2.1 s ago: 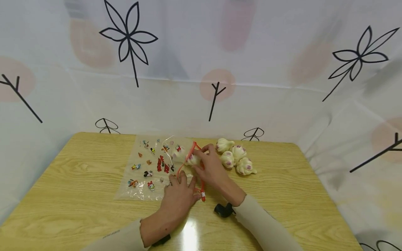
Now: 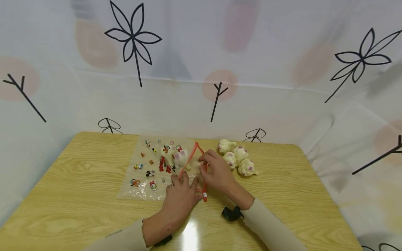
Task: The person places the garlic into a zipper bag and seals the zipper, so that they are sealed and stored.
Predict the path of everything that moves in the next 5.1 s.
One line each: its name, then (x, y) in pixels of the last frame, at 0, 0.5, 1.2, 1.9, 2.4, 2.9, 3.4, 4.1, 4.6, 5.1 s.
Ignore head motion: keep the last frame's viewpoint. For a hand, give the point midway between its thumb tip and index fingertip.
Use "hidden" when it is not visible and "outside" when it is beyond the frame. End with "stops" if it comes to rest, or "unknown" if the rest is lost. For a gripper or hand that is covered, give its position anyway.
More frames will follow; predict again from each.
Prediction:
white garlic bulb: (230, 160) (230, 160) (230, 160) (227, 160) (227, 161) (227, 161) (224, 161) (213, 162) (207, 162) (199, 161)
right hand: (205, 165) (214, 162) (227, 158) (231, 160) (234, 161) (235, 160) (231, 160) (220, 163) (214, 162) (207, 163)

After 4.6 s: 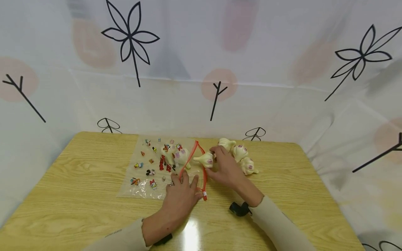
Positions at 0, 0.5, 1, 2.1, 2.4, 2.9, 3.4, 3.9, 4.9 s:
white garlic bulb: (207, 160) (199, 160) (198, 161) (192, 159) (192, 159) (184, 156) (180, 154) stops
right hand: (214, 160) (207, 162) (205, 163) (198, 160) (198, 160) (194, 160) (192, 159) (195, 162) (211, 163)

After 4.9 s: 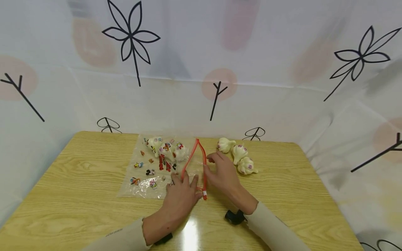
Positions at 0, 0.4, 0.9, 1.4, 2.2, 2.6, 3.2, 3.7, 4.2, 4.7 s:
white garlic bulb: (246, 166) (246, 166) (246, 166) (246, 166) (245, 165) (244, 165) (242, 165) (238, 164) (228, 164) (221, 165)
right hand: (211, 163) (221, 164) (234, 165) (239, 163) (251, 164) (251, 166) (249, 166) (242, 164) (232, 165) (225, 165)

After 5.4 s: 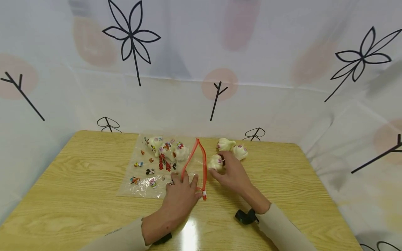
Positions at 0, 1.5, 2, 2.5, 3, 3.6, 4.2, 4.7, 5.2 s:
white garlic bulb: (216, 162) (197, 159) (192, 157) stops
right hand: (219, 162) (200, 160) (198, 159) (200, 161) (202, 160) (209, 163) (225, 160) (237, 153) (246, 149)

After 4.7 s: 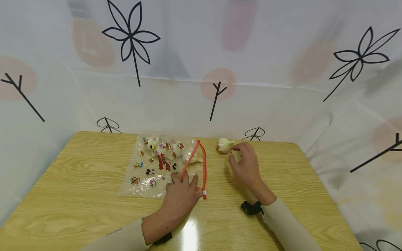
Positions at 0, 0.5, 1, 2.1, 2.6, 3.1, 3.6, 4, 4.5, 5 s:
white garlic bulb: (239, 152) (239, 152) (239, 152) (242, 152) (245, 150) (242, 148) (235, 150) (228, 153) (220, 157) (209, 157)
right hand: (237, 153) (246, 149) (246, 153) (247, 154) (249, 151) (247, 149) (240, 151) (233, 155) (224, 157) (213, 158)

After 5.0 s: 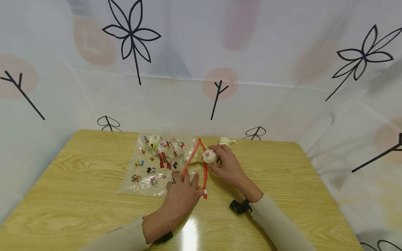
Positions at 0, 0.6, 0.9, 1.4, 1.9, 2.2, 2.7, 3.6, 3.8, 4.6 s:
white garlic bulb: (210, 156) (204, 154) (203, 154) (199, 156) (192, 154) (188, 154) stops
right hand: (214, 157) (211, 155) (212, 155) (210, 158) (202, 158) (198, 158) (196, 156) (208, 159) (212, 156) (232, 140)

